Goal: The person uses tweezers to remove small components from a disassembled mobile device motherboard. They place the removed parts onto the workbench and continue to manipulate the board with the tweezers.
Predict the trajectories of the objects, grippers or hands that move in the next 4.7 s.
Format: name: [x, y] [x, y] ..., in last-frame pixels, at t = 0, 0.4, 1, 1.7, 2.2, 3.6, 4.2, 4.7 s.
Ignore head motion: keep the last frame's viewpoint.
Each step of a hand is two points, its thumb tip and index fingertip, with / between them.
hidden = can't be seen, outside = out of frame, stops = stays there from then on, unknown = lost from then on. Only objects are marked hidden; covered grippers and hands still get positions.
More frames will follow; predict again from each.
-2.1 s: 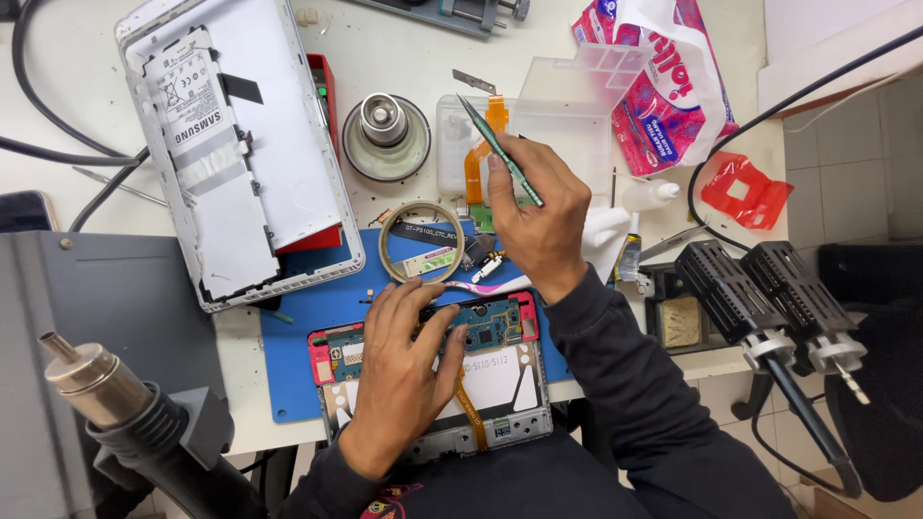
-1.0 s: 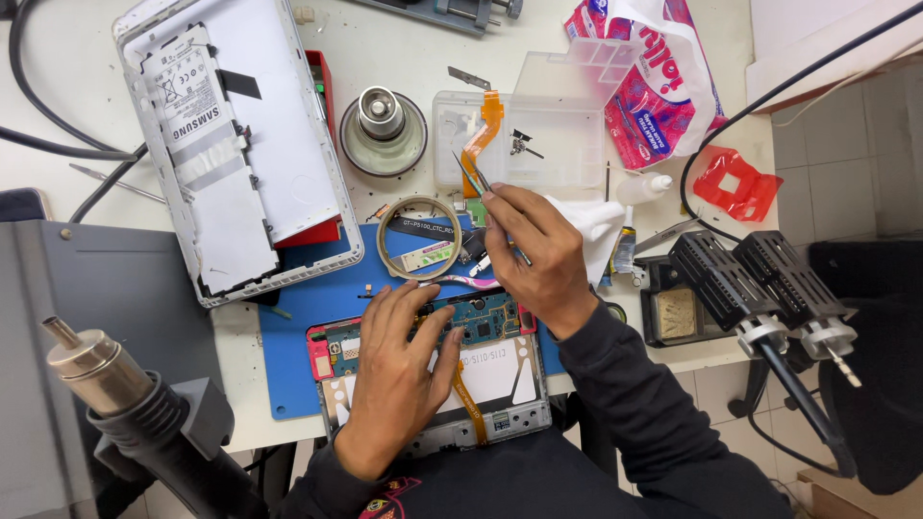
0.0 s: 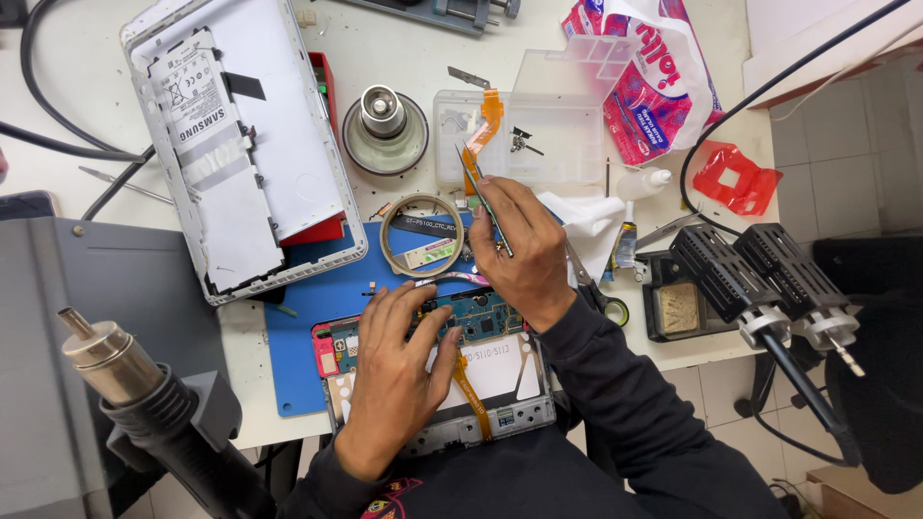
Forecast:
green metal tweezers: [486, 203] [491, 184] [494, 192] [492, 178] [502, 219] [489, 208] [438, 330] [436, 325]
left hand: [456, 330]/[449, 312] [455, 331]/[447, 313] [456, 330]/[447, 312] [456, 331]/[447, 313] [456, 331]/[449, 311] [451, 334]/[443, 316] [372, 338]/[359, 314] [314, 361]/[311, 330]
right hand: [488, 208]/[480, 183] [493, 188]/[483, 168] [499, 199]/[487, 180] [494, 183]/[481, 163] [503, 222]/[494, 205] [493, 213]/[480, 201] [440, 331]/[430, 328] [430, 330]/[419, 325]

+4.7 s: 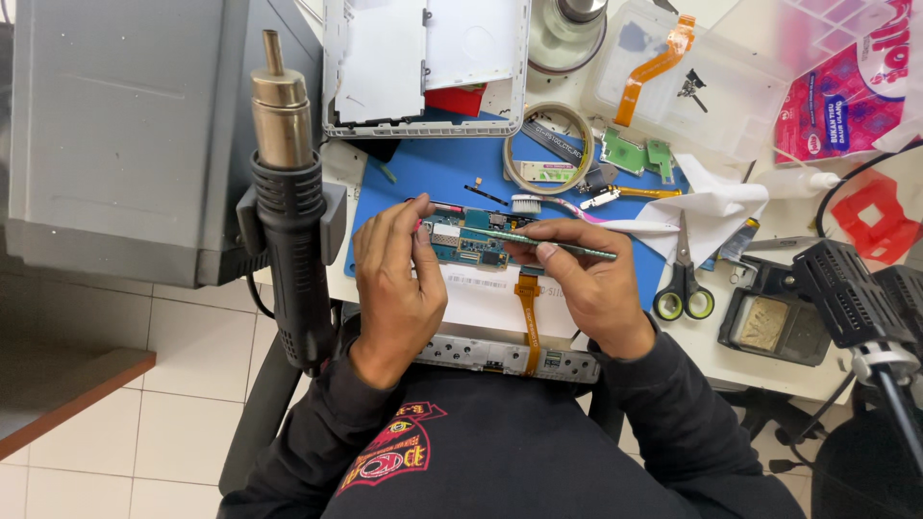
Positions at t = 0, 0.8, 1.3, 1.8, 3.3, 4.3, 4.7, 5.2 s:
green metal tweezers: [545, 244] [556, 249] [556, 240] [551, 242] [559, 241] [506, 223] [504, 234] [552, 215]
disassembled tablet with blue motherboard: [508, 293] [516, 294] [533, 301] stops
left hand: [419, 232]/[428, 199] [422, 243]/[420, 199] [453, 242]/[456, 204] [468, 235]/[483, 236] [452, 224]/[445, 232] [456, 228]/[454, 243] [463, 242]/[462, 250] [442, 226]/[442, 217]
right hand: [539, 246]/[527, 238] [559, 254]/[548, 239] [572, 246]/[558, 230] [566, 246]/[549, 232] [560, 248]/[553, 237] [486, 249]/[480, 247] [489, 261]/[486, 264] [531, 241]/[528, 243]

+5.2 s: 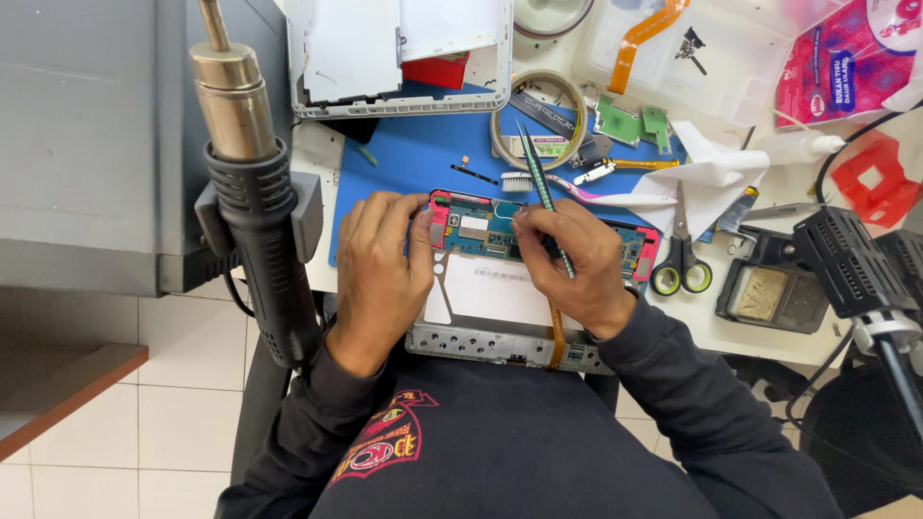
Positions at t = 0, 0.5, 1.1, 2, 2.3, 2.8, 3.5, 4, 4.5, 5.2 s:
green metal tweezers: [544, 196] [553, 193] [543, 200] [554, 188] [544, 189] [510, 198] [483, 190] [486, 187] [493, 191] [503, 185]
left hand: [428, 212]/[428, 203] [429, 212]/[431, 201] [438, 217]/[446, 208] [421, 205]/[429, 194] [419, 207]/[428, 193] [424, 212]/[432, 199] [424, 216]/[438, 203] [422, 206]/[433, 191] [439, 209]/[447, 202] [450, 221]/[455, 216]
right hand: [522, 224]/[519, 227] [523, 219]/[523, 214] [508, 223]/[512, 218] [517, 209]/[521, 203] [510, 213]/[516, 208] [480, 223]/[480, 219] [465, 212]/[457, 212] [462, 209]/[456, 207] [464, 217]/[460, 210] [467, 219]/[476, 196]

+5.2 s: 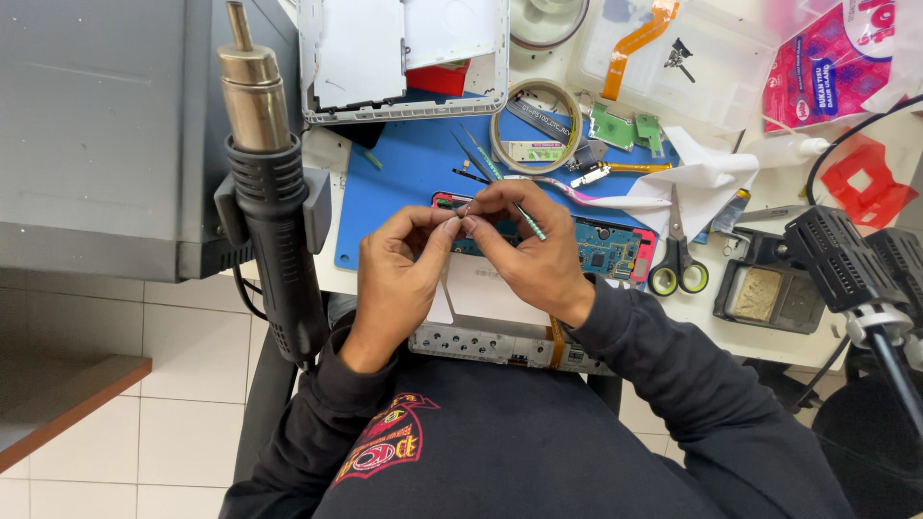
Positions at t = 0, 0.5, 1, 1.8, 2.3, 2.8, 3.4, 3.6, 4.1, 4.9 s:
green metal tweezers: [503, 186] [501, 181] [500, 182] [517, 196] [554, 203] [496, 208] [476, 198] [479, 197] [460, 204] [482, 197]
left hand: [452, 221]/[457, 216] [444, 206]/[459, 193] [449, 209]/[455, 200] [436, 199]/[433, 205] [428, 193]/[433, 199] [431, 199]/[434, 209] [414, 204]/[424, 201] [428, 209]/[434, 202] [426, 208]/[431, 202] [420, 198]/[422, 198]
right hand: [468, 219]/[477, 197] [470, 218]/[480, 191] [472, 219]/[476, 192] [516, 204]/[488, 178] [555, 239]/[520, 200] [466, 210]/[464, 198] [472, 191]/[459, 190] [471, 187]/[461, 189] [458, 179]/[452, 193] [485, 188]/[474, 184]

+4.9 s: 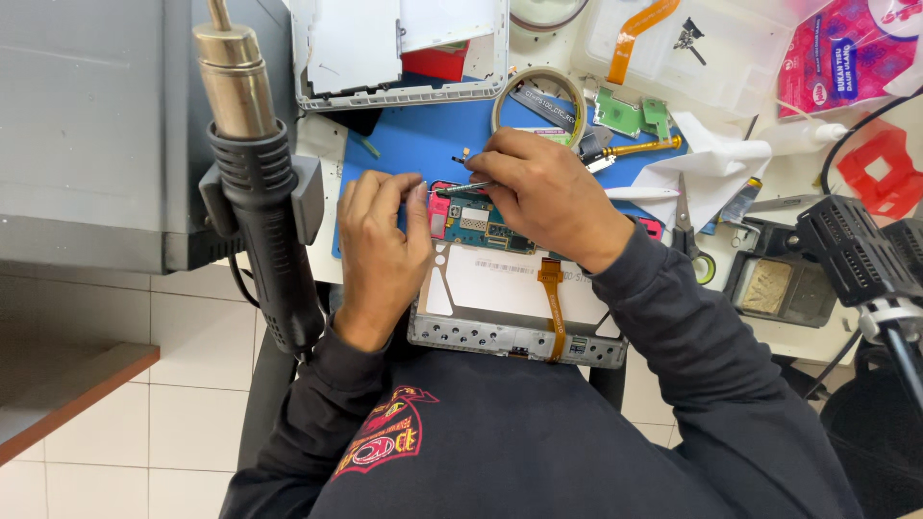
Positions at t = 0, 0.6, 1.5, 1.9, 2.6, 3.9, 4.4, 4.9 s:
green metal tweezers: [483, 186] [486, 188] [510, 171] [512, 169] [449, 177] [482, 225] [513, 219] [495, 230]
left hand: [419, 186]/[420, 187] [431, 188]/[426, 191] [435, 182]/[428, 186] [430, 180]/[430, 183] [413, 194]/[421, 183] [439, 183]/[445, 192] [438, 186]/[447, 199] [434, 182]/[432, 194]
right hand: [486, 176]/[474, 172] [471, 177]/[465, 171] [494, 169]/[491, 161] [490, 165]/[485, 158] [458, 167]/[440, 175] [477, 183]/[471, 186] [482, 190]/[476, 186] [483, 214]/[473, 203]

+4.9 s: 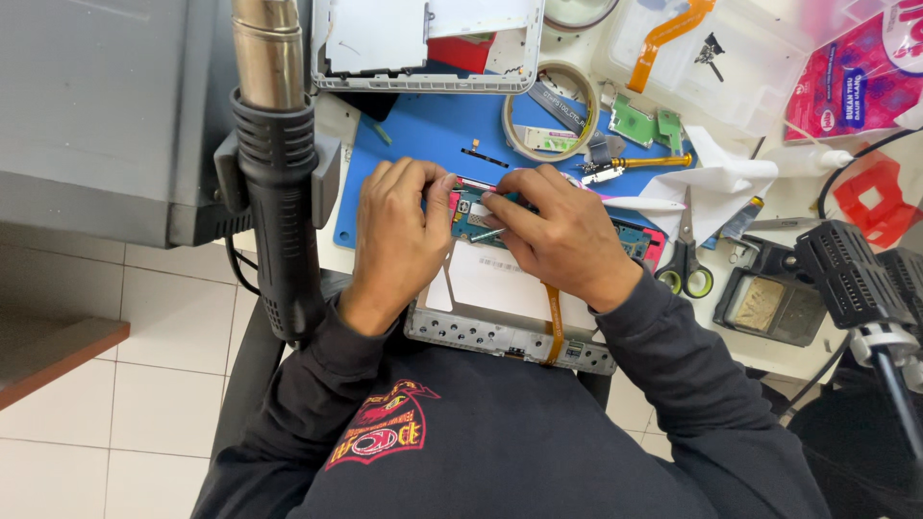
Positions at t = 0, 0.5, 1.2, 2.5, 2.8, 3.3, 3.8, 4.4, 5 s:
green metal tweezers: [505, 229] [497, 228] [494, 228] [493, 225] [489, 224] [482, 228] [483, 230] [483, 228] [491, 199]
right hand: [494, 212]/[485, 200] [482, 214]/[471, 195] [482, 217]/[464, 196] [480, 216]/[464, 196] [480, 216]/[464, 196] [484, 213]/[468, 198] [477, 212]/[466, 193] [478, 214]/[462, 197] [487, 186]/[476, 176]

